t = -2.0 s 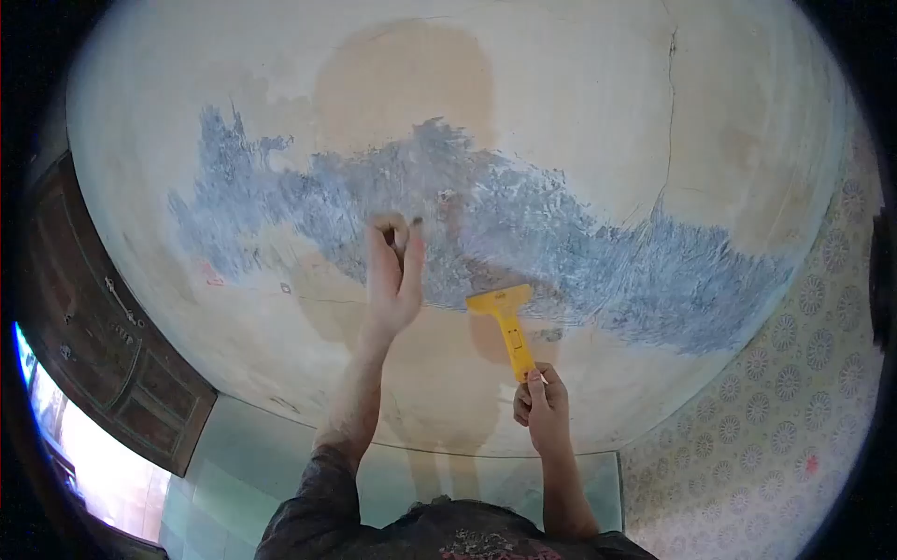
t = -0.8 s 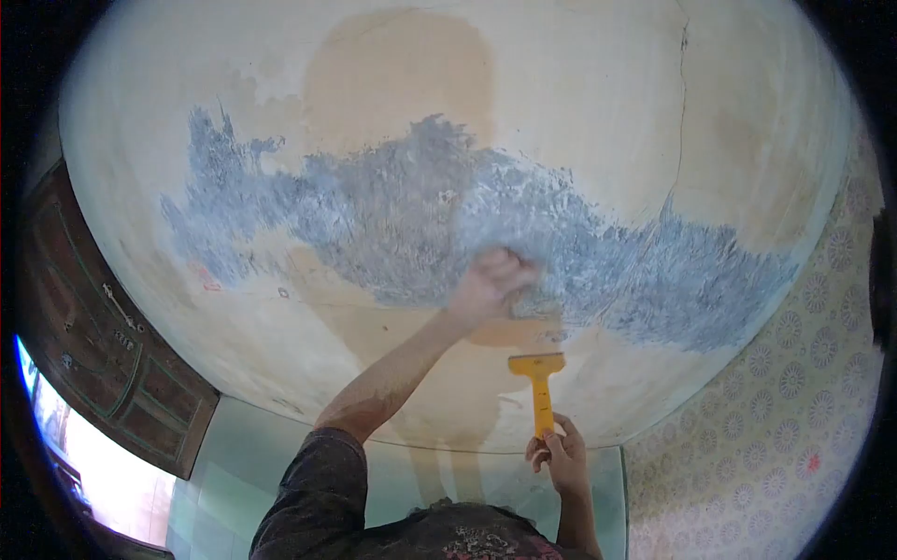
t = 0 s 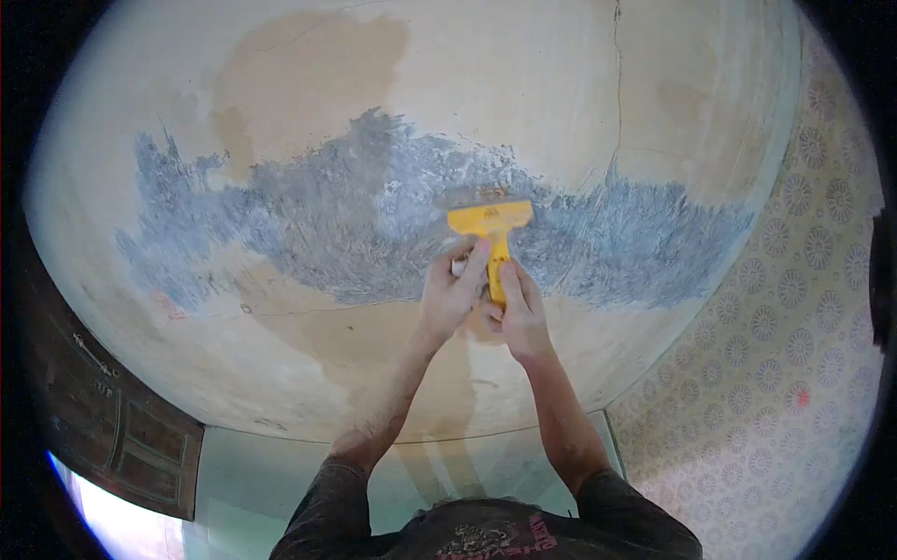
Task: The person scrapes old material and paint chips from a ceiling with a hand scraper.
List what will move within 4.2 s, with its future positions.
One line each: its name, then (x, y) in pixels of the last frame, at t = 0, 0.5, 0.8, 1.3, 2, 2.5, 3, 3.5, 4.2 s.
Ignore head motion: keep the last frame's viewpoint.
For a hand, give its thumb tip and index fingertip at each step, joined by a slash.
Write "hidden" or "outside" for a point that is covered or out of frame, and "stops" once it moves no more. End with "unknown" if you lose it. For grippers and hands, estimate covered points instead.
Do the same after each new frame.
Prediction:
yellow hand scraper: (498, 238) (499, 192) (504, 193) (504, 187) (502, 179) (534, 222) (544, 210) (516, 225) (458, 171)
small crumpled grey sandpaper piece: (458, 266) (472, 211) (476, 210) (477, 198) (471, 186) (511, 228) (522, 217) (490, 235) (427, 175)
left hand: (487, 246)/(492, 256) (491, 187)/(497, 212) (497, 184)/(501, 216) (496, 175)/(508, 208) (493, 164)/(508, 198) (535, 206)/(524, 234) (543, 198)/(539, 224) (509, 217)/(512, 242) (450, 149)/(461, 175)
right hand: (506, 263)/(487, 264) (500, 215)/(482, 217) (505, 212)/(485, 218) (508, 213)/(490, 230) (504, 204)/(486, 214) (536, 238)/(519, 243) (548, 233)/(530, 241) (518, 248)/(499, 248) (455, 187)/(440, 197)

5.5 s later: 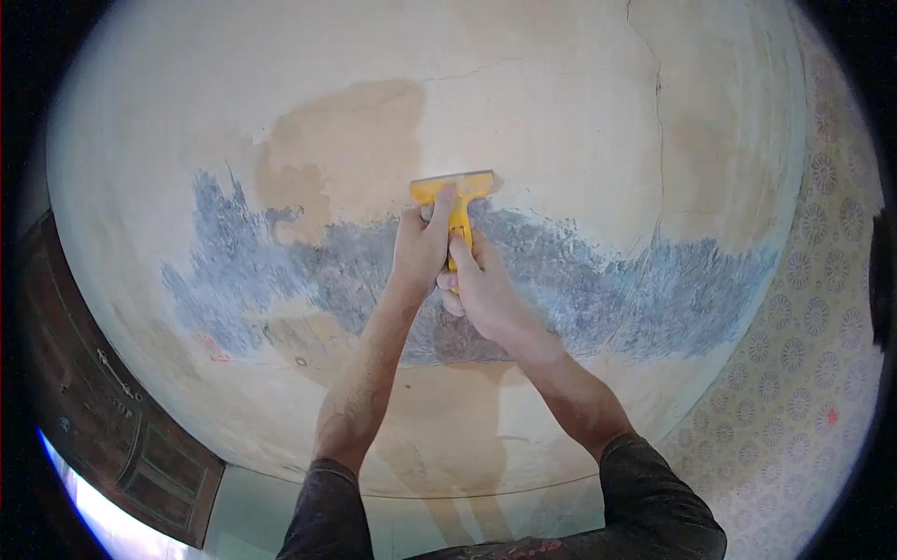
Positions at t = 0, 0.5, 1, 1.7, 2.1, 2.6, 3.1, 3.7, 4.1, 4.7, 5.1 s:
yellow hand scraper: (458, 209) (430, 214) (424, 238) (425, 248) (426, 222) (447, 229) (472, 236) (496, 240) (505, 249) (478, 243) (449, 215)
left hand: (447, 194)/(462, 217) (418, 198)/(435, 224) (411, 217)/(428, 238) (413, 223)/(419, 238) (415, 207)/(429, 227) (433, 210)/(441, 224) (464, 214)/(468, 228) (490, 217)/(496, 235) (494, 223)/(503, 242) (469, 219)/(473, 237) (437, 194)/(454, 216)
right hand: (457, 233)/(445, 242) (426, 240)/(414, 247) (421, 261)/(409, 265) (415, 261)/(406, 267) (421, 244)/(411, 250) (439, 249)/(432, 256) (464, 252)/(456, 263) (492, 253)/(482, 262) (498, 265)/(486, 267) (468, 263)/(459, 271) (441, 238)/(430, 243)

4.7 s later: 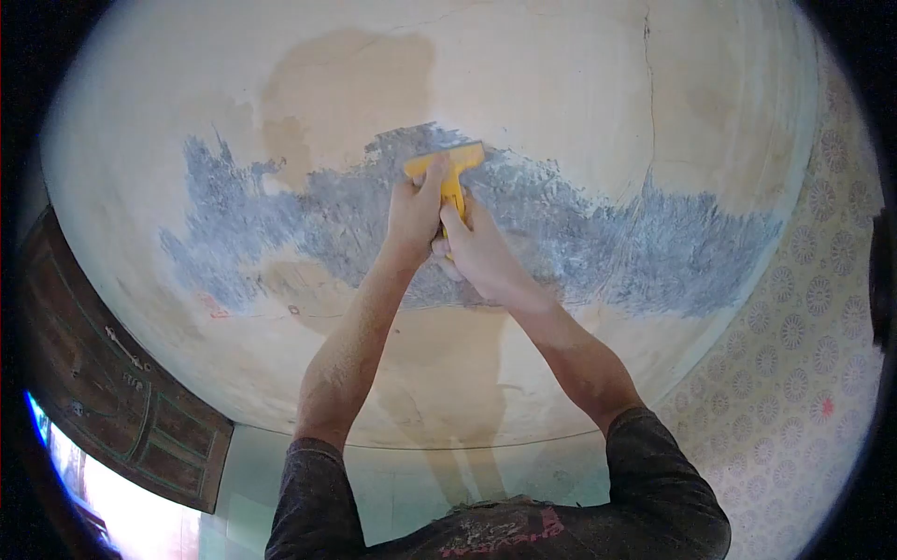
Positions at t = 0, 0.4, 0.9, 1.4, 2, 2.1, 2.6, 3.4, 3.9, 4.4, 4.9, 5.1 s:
yellow hand scraper: (451, 182) (421, 156) (403, 159) (398, 185) (401, 160) (403, 157) (390, 154) (377, 196) (353, 182) (338, 168) (335, 184) (344, 200)
left hand: (442, 159)/(451, 178) (410, 136)/(429, 157) (390, 136)/(406, 159) (387, 161)/(400, 183) (391, 138)/(410, 158) (392, 136)/(413, 156) (379, 136)/(402, 158) (372, 173)/(386, 186) (337, 158)/(362, 182) (329, 146)/(350, 167) (322, 160)/(344, 180) (339, 177)/(353, 195)
right hand: (438, 201)/(430, 210) (411, 178)/(402, 184) (394, 181)/(384, 183) (387, 196)/(380, 200) (394, 187)/(389, 190) (386, 183)/(379, 189) (375, 176)/(369, 183) (363, 211)/(358, 219) (341, 203)/(339, 205) (327, 188)/(325, 197) (326, 195)/(325, 204) (327, 215)/(326, 223)

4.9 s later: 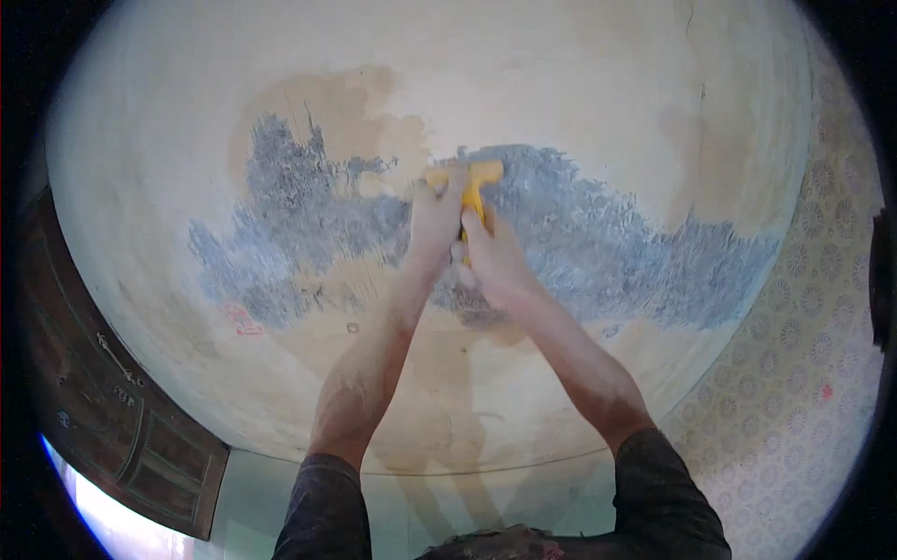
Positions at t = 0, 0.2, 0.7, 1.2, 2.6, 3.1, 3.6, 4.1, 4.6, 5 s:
yellow hand scraper: (471, 193) (469, 211) (472, 182) (481, 180) (495, 288) (507, 524) (525, 541) (600, 533) (596, 506) (519, 460)
small crumpled grey sandpaper piece: hidden hidden hidden hidden hidden hidden hidden (549, 543) (541, 524) (492, 482)
left hand: (459, 166)/(470, 190) (460, 187)/(464, 207) (467, 154)/(476, 181) (469, 156)/(486, 182) (488, 268)/(495, 281) (508, 519)/(505, 530) (526, 546)/(528, 551) (557, 546)/(551, 537) (556, 516)/(561, 521) (509, 467)/(517, 466)
right hand: (466, 202)/(458, 211) (460, 223)/(453, 232) (466, 201)/(458, 207) (476, 197)/(465, 204) (490, 298)/(480, 305) (508, 520)/(498, 535) (529, 545)/(516, 559) (601, 537)/(593, 551) (592, 519)/(587, 525) (521, 482)/(516, 488)

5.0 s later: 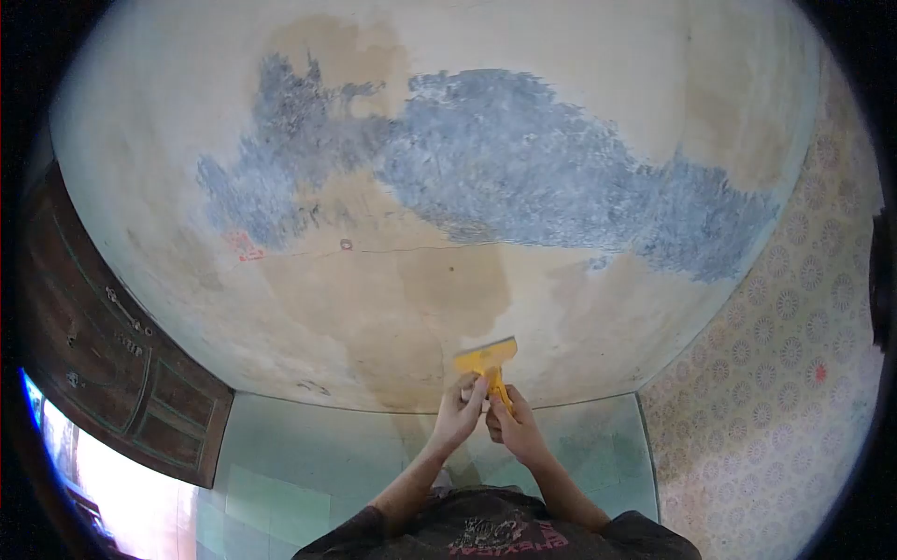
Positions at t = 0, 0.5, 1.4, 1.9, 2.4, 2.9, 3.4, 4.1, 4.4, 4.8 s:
yellow hand scraper: (493, 372) (431, 187) (427, 135) (418, 112) (413, 120) (409, 128) (396, 116) (404, 120) (412, 137) (409, 123)
small crumpled grey sandpaper piece: (467, 395) (406, 203) (406, 144) (396, 121) hidden hidden hidden hidden hidden hidden
left hand: (483, 378)/(493, 381) (426, 185)/(433, 211) (421, 126)/(433, 157) (415, 102)/(426, 130) (405, 110)/(417, 138) (399, 119)/(414, 141) (387, 107)/(401, 133) (399, 106)/(411, 128) (406, 121)/(418, 151) (401, 110)/(412, 136)
right hand: (495, 396)/(489, 402) (431, 200)/(418, 222) (422, 149)/(417, 169) (419, 127)/(413, 147) (410, 132)/(403, 153) (406, 143)/(401, 163) (391, 129)/(386, 151) (401, 130)/(397, 149) (408, 150)/(403, 169) (406, 134)/(402, 154)

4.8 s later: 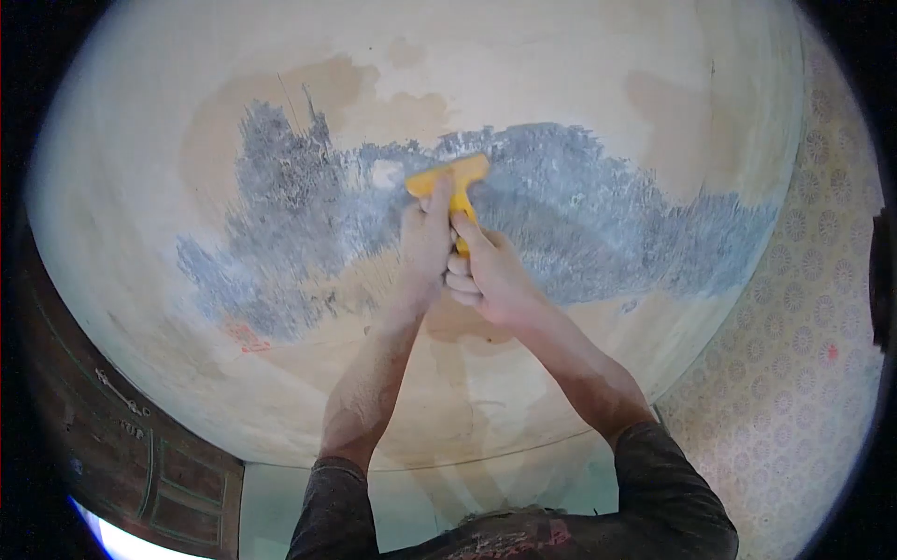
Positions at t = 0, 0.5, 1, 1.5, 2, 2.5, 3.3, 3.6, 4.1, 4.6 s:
yellow hand scraper: (457, 197) (437, 176) (440, 214) (409, 180) (423, 219) (514, 496) (586, 513) (575, 504) (484, 459) (458, 300)
left hand: (442, 178)/(457, 211) (422, 158)/(441, 179) (429, 198)/(439, 219) (399, 165)/(408, 179) (409, 200)/(421, 214) (512, 488)/(517, 500) (591, 518)/(587, 530) (579, 509)/(576, 523) (480, 464)/(479, 482) (422, 314)/(418, 302)
right hand: (459, 213)/(457, 241) (436, 194)/(435, 223) (437, 229)/(436, 257) (398, 194)/(398, 221) (419, 237)/(421, 263) (517, 490)/(508, 510) (587, 528)/(589, 535) (580, 517)/(583, 528) (484, 481)/(486, 485) (456, 334)/(466, 291)

